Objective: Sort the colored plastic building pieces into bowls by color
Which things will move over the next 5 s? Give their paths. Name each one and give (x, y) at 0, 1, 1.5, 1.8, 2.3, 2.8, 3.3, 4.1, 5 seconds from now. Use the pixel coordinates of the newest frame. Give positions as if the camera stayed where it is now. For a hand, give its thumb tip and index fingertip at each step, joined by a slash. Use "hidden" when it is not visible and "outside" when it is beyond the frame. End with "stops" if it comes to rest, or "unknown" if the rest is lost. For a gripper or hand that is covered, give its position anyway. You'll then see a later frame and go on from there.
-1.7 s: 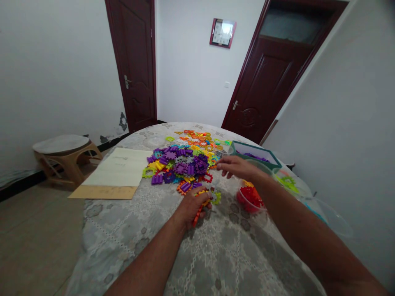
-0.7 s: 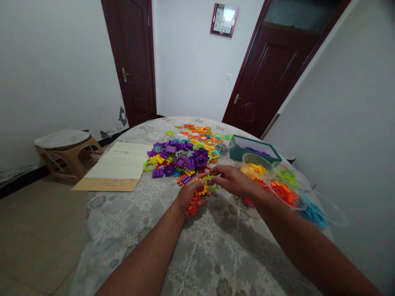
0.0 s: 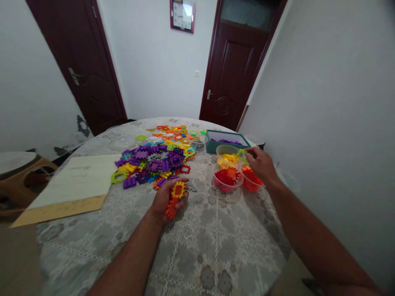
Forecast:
yellow frame piece: (178, 190) (186, 193) (226, 163) (245, 155) hidden hidden hidden hidden hidden
orange gear piece: (171, 209) (174, 211) (182, 193) (181, 193) (179, 192) (171, 196) (185, 193) (250, 167) (258, 175)
orange toothed piece: hidden hidden (172, 211) (172, 211) (172, 209) (173, 197) (174, 185) (184, 185) (192, 197)
lime green gear piece: hidden hidden hidden hidden hidden hidden hidden (173, 184) (183, 191)
left hand: (180, 181)/(187, 179) (188, 185)/(192, 187) (183, 180)/(189, 182) (182, 179)/(189, 181) (178, 176)/(186, 180) (163, 171)/(175, 176) (173, 187)/(177, 173) (185, 185)/(183, 174) (193, 191)/(196, 186)
right hand: (247, 155)/(244, 152) (193, 190)/(188, 188) (230, 165)/(229, 165) (250, 156)/(249, 157) (240, 155)/(236, 154) (174, 212)/(172, 202) (194, 190)/(189, 188) (256, 161)/(250, 161) (199, 195)/(189, 190)

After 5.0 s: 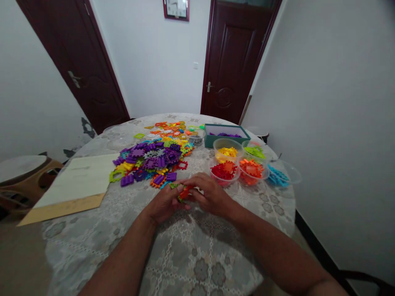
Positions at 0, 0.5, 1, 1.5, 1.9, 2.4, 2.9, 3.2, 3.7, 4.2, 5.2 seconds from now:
orange toothed piece: (183, 194) (247, 162) hidden hidden hidden hidden hidden hidden hidden hidden hidden
lime green gear piece: (175, 188) (178, 189) (181, 193) (230, 152) hidden hidden hidden hidden hidden hidden hidden
heap of mixed plastic pieces: (151, 160) (151, 160) (151, 160) (151, 160) (151, 160) (151, 160) (155, 161) (157, 162) (161, 167) (166, 167) (164, 162)
left hand: (185, 187)/(189, 183) (175, 182)/(188, 178) (190, 202)/(194, 192) (195, 207)/(199, 191) (194, 205)/(198, 192) (145, 179)/(140, 170) (127, 160)/(120, 157) (138, 166)/(135, 162) (154, 175)/(149, 175) (177, 185)/(169, 181) (177, 176)/(173, 170)
right hand: (190, 192)/(180, 186) (253, 157)/(249, 155) (188, 194)/(181, 189) (234, 154)/(233, 152) (247, 152)/(242, 147) (190, 204)/(179, 205) (188, 202)/(180, 203) (187, 200)/(180, 202) (185, 199)/(178, 200) (184, 201)/(174, 199) (190, 189)/(181, 183)

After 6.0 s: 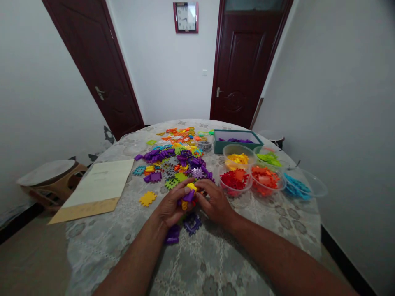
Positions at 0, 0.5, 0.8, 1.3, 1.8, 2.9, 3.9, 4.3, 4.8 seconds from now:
yellow ridged piece: (192, 187) (193, 189) (194, 190) (202, 185) (239, 156) (227, 157) hidden hidden hidden
yellow toothed piece: (185, 205) (185, 206) (187, 206) (187, 200) (186, 198) (188, 197) (230, 172) hidden hidden
purple ridged piece: (189, 197) (189, 197) (191, 197) (195, 194) (194, 193) (183, 197) (193, 192) (193, 194) (205, 187)
left hand: (191, 190)/(193, 177) (191, 191)/(196, 180) (191, 191)/(197, 183) (189, 186)/(195, 181) (188, 184)/(191, 181) (186, 181)/(191, 180) (187, 205)/(195, 177) (188, 203)/(195, 177) (195, 199)/(199, 182)
right hand: (197, 195)/(193, 187) (197, 200)/(191, 187) (201, 192)/(194, 187) (210, 182)/(206, 179) (247, 159)/(245, 153) (189, 209)/(185, 193) (227, 173)/(221, 166) (197, 204)/(191, 192) (208, 187)/(204, 186)

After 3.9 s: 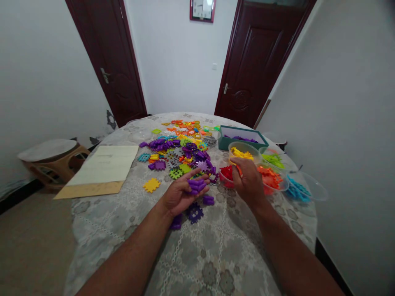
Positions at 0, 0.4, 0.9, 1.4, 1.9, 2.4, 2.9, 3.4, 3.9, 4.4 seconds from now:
purple ridged piece: (197, 183) (198, 185) (210, 179) (238, 129) hidden hidden hidden hidden hidden hidden
purple ridged piece: (196, 190) (195, 191) (198, 185) (196, 179) (205, 189) (242, 132) hidden hidden hidden hidden
small purple ridged piece: (209, 200) (209, 200) (209, 200) (209, 200) (209, 200) (209, 200) (209, 201) (204, 208) (200, 212) (204, 202)
purple ridged square piece: (177, 222) (177, 222) (177, 222) (177, 222) (177, 222) (177, 222) (177, 222) (176, 222) (179, 219) (179, 206)
left hand: (192, 194)/(200, 169) (193, 193)/(201, 169) (200, 190)/(204, 174) (200, 183)/(200, 172) (208, 195)/(204, 173) (186, 170)/(185, 166) (171, 162)/(172, 163) (185, 239)/(181, 198) (188, 229)/(190, 199) (191, 209)/(189, 190)
right hand: (234, 168)/(228, 160) (202, 194)/(197, 183) (214, 179)/(209, 179) (242, 133)/(240, 129) (207, 190)/(201, 189) (244, 139)/(244, 134) (209, 208)/(203, 195) (203, 215)/(198, 206) (199, 221)/(193, 209) (200, 208)/(197, 200)

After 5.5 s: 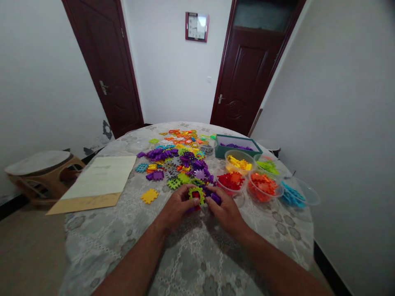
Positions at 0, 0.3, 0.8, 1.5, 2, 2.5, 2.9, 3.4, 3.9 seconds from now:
small purple ridged piece: (215, 197) (222, 191) (232, 146) hidden hidden hidden hidden hidden hidden
purple ridged square piece: (191, 208) (184, 202) (185, 204) (186, 199) (184, 201) (209, 186) hidden hidden hidden
dark purple gear piece: hidden hidden hidden hidden hidden hidden hidden (204, 187) (215, 186)
lime green gear ring: (197, 195) (189, 186) (190, 187) (185, 181) (184, 181) (187, 187) (189, 189) (194, 189) (192, 187)
left hand: (200, 199)/(197, 189) (193, 188)/(189, 180) (194, 189)/(190, 181) (188, 184)/(185, 180) (186, 184)/(184, 181) (189, 186)/(186, 182) (193, 187)/(191, 185) (196, 187)/(195, 184) (192, 183)/(192, 185)
right hand: (208, 198)/(205, 189) (220, 197)/(212, 187) (235, 147)/(236, 140) (190, 204)/(189, 198) (186, 209)/(184, 202) (216, 185)/(212, 180) (228, 155)/(227, 153) (206, 188)/(202, 181) (221, 180)/(215, 176)

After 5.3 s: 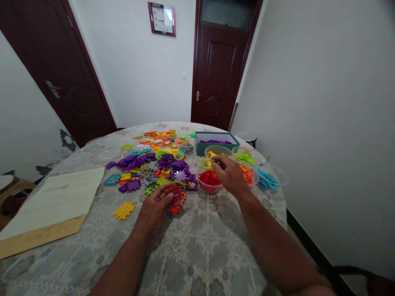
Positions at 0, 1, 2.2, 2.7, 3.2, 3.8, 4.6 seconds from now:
red frame piece: (173, 194) (177, 193) (215, 177) stops
handful of purple and gray gears: hidden hidden (177, 171) (177, 170) (178, 181) (174, 194) (173, 200)
left hand: (176, 193)/(173, 185) (178, 195)/(177, 192) (178, 209)/(174, 190) (173, 211)/(169, 193) (176, 208)/(167, 185) (169, 207)/(172, 190) (165, 204)/(168, 197)
right hand: (215, 164)/(211, 160) (182, 196)/(178, 192) (169, 192)/(171, 175) (171, 178)/(179, 169) (170, 191)/(172, 186) (172, 201)/(167, 195) (184, 180)/(177, 183)

